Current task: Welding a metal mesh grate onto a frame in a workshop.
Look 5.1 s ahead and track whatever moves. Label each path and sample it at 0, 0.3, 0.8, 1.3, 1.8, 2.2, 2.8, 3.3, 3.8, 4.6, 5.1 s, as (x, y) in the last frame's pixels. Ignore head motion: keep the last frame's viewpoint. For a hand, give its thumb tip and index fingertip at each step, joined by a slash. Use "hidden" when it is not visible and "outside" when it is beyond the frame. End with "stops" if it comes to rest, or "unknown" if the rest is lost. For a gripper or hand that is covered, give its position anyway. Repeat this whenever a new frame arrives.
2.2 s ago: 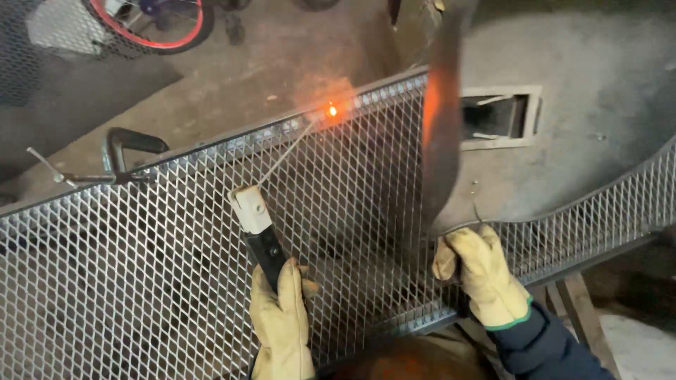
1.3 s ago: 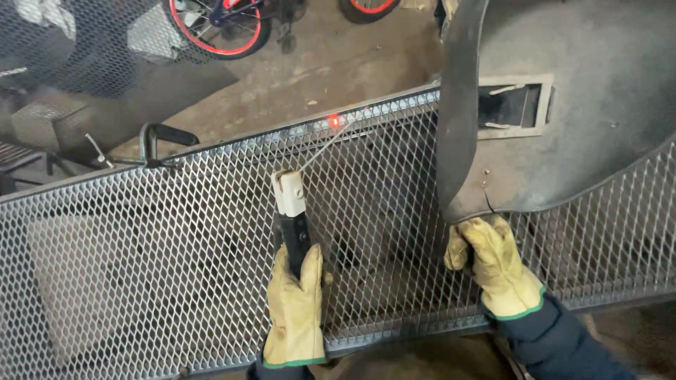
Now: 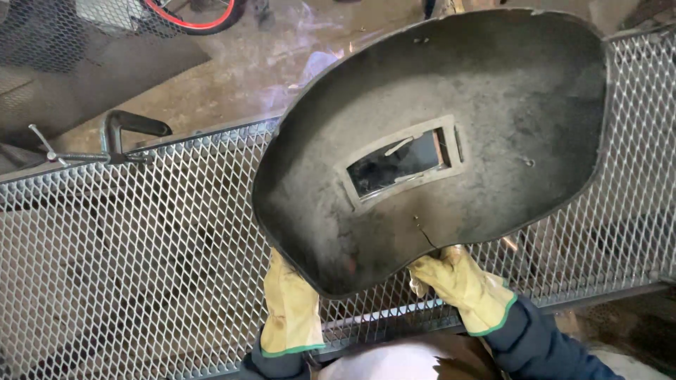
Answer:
black and white electrode holder with welding rod: hidden hidden hidden hidden (301, 227) (307, 214) (311, 202) hidden hidden hidden (283, 208)
dark gray handheld welding shield: (423, 155) (428, 153) (436, 154) (444, 159) (542, 117) (525, 118) (518, 122) (474, 151) (478, 153) (471, 154) (553, 113)
left hand: (303, 250)/(281, 234) (286, 247)/(299, 230) (319, 243)/(307, 224) (317, 240)/(303, 222) (321, 258)/(316, 250) (321, 252)/(317, 236) (328, 237)/(311, 228) (344, 228)/(331, 206) (344, 232)/(330, 215) (338, 233)/(325, 214) (307, 245)/(314, 232)
right hand: (421, 259)/(415, 255) (418, 260)/(415, 250) (422, 261)/(417, 254) (430, 263)/(427, 250) (459, 237)/(452, 258) (461, 235)/(455, 264) (456, 253)/(464, 266) (443, 260)/(443, 244) (444, 262)/(441, 248) (441, 262)/(437, 253) (460, 235)/(452, 250)

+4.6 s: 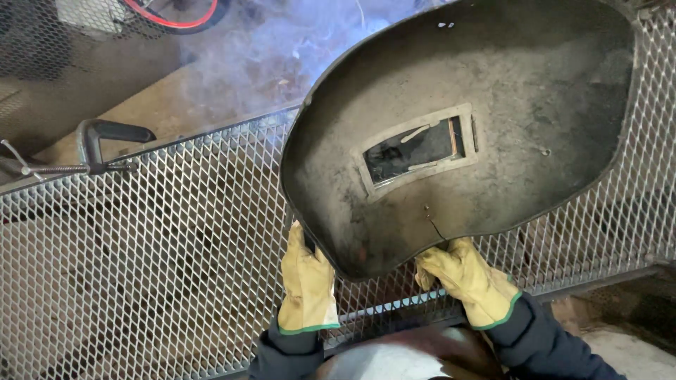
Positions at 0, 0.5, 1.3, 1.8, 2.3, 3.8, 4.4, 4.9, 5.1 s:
black and white electrode holder with welding rod: hidden (258, 212) (288, 211) (296, 202) hidden hidden (302, 188) (303, 196) (304, 197)
dark gray handheld welding shield: (440, 141) (509, 93) (508, 102) (501, 107) (448, 142) (437, 142) (541, 93) (524, 106) (528, 104)
left hand: (319, 234)/(304, 215) (286, 247)/(293, 233) (310, 244)/(294, 232) (314, 239)/(294, 228) (324, 221)/(311, 208) (318, 223)/(304, 209) (324, 228)/(320, 220) (321, 231)/(300, 218) (320, 231)/(300, 219)
right hand: (423, 250)/(419, 242) (436, 220)/(431, 236) (443, 224)/(438, 251) (445, 226)/(440, 251) (421, 255)/(418, 244) (418, 249)/(411, 241) (465, 210)/(452, 232) (458, 230)/(450, 254) (459, 234)/(449, 255)

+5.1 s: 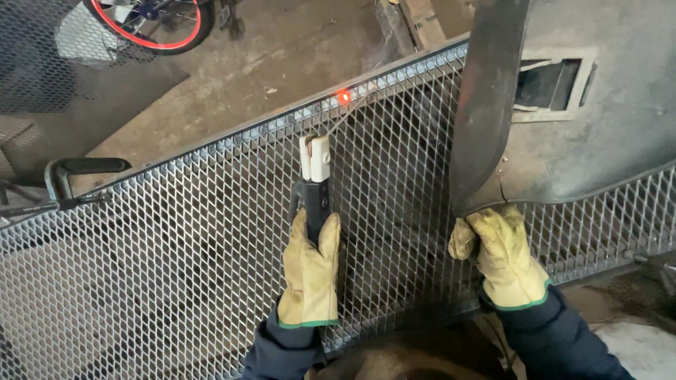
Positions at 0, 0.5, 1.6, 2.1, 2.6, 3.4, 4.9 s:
black and white electrode holder with welding rod: (316, 184) (326, 177) hidden hidden (309, 177) (333, 174) hidden
dark gray handheld welding shield: (558, 89) (511, 108) (471, 132) (467, 131) (573, 90) (574, 87) (474, 134)
left hand: (332, 219)/(311, 206) (340, 214)/(316, 200) (327, 210)/(341, 191) (333, 215)/(341, 193) (333, 214)/(326, 210) (345, 212)/(324, 197) (344, 224)/(345, 195)
right hand: (477, 224)/(465, 246) (458, 243)/(448, 253) (474, 270)/(452, 235) (464, 272)/(442, 248) (489, 206)/(474, 225) (487, 216)/(478, 243) (442, 248)/(439, 257)

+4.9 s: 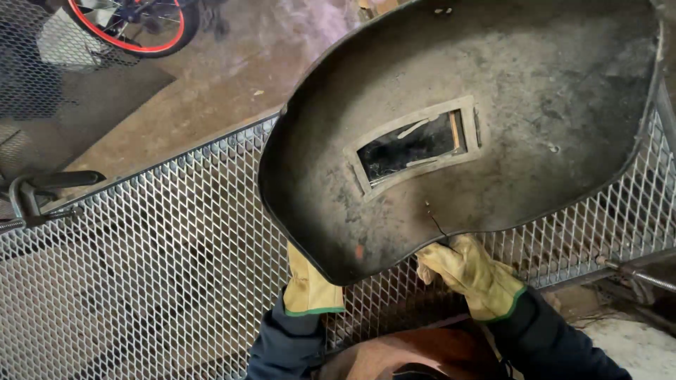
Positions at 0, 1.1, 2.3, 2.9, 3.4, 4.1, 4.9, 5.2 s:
black and white electrode holder with welding rod: hidden (319, 173) (258, 200) (278, 195) (298, 203) (304, 196) hidden hidden
dark gray handheld welding shield: (438, 137) (500, 106) (545, 51) (496, 69) (515, 73) (536, 77) (440, 129) (453, 127)
left hand: (321, 238)/(321, 209) (335, 212)/(314, 194) (282, 227)/(302, 210) (308, 229)/(314, 219) (318, 235)/(305, 225) (321, 229)/(304, 217) (332, 271)/(329, 247) (335, 285)/(331, 263)
right hand: (422, 250)/(421, 259) (454, 234)/(445, 239) (473, 188)/(470, 216) (442, 228)/(432, 223) (452, 207)/(447, 226) (462, 204)/(450, 206) (423, 243)/(420, 249) (432, 236)/(431, 240)

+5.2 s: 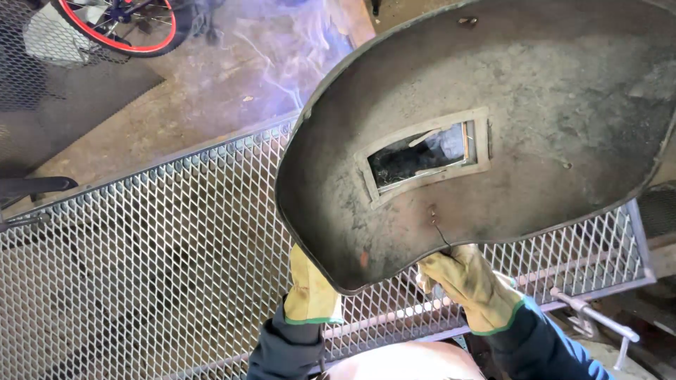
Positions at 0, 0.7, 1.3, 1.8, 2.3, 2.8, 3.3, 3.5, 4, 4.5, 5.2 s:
black and white electrode holder with welding rod: hidden hidden (293, 203) (317, 194) (324, 191) hidden hidden hidden (323, 187) (302, 196) (327, 176)
dark gray handheld welding shield: (449, 145) (444, 148) (530, 100) (532, 106) (521, 114) (447, 152) (450, 154) (450, 153) (485, 131) (583, 100) (588, 105)
left hand: (328, 302)/(324, 279) (324, 254)/(317, 239) (321, 237)/(317, 232) (335, 231)/(320, 221) (342, 228)/(324, 216) (320, 264)/(335, 239) (338, 231)/(344, 213) (340, 225)/(342, 209) (338, 226)/(332, 215) (332, 242)/(337, 222) (339, 216)/(326, 200)
right hand: (427, 254)/(426, 258) (424, 271)/(426, 290) (454, 225)/(440, 231) (463, 226)/(455, 240) (460, 248)/(456, 265) (434, 271)/(426, 284) (440, 275)/(433, 264) (447, 284)/(435, 269) (470, 251)/(449, 231) (494, 211)/(483, 232) (478, 234)/(473, 254)

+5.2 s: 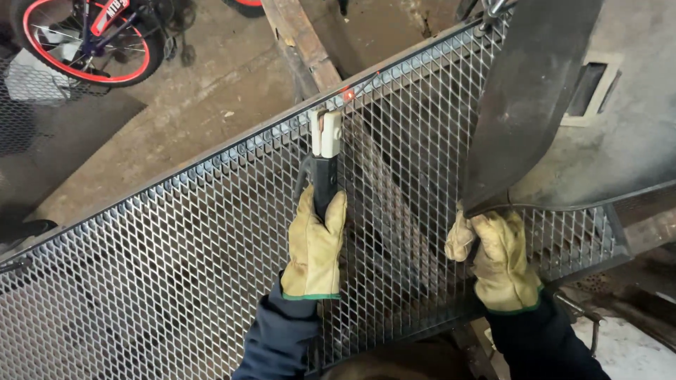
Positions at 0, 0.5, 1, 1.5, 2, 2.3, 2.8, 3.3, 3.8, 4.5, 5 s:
black and white electrode holder with welding rod: (325, 160) (330, 158) hidden hidden hidden hidden (382, 128) (356, 144) (358, 144) hidden hidden
dark gray handheld welding shield: (584, 93) (555, 102) (464, 139) (467, 140) (460, 146) (484, 133) (635, 97) (617, 112) (534, 125) (499, 133) (491, 133)
left hand: (336, 200)/(323, 185) (341, 197)/(321, 181) (357, 241)/(351, 213) (359, 245)/(359, 226) (357, 224)/(346, 201) (358, 197)/(342, 182) (390, 184)/(376, 163) (359, 190)/(353, 170) (369, 199)/(359, 178) (354, 233)/(356, 209) (374, 225)/(369, 197)
right hand: (474, 218)/(468, 238) (449, 244)/(443, 241) (430, 249)/(427, 248) (431, 245)/(428, 247) (430, 254)/(425, 256) (442, 246)/(435, 245) (510, 209)/(496, 218) (491, 216)/(487, 231) (451, 257)/(451, 253) (442, 252)/(446, 244) (446, 245)/(442, 247)

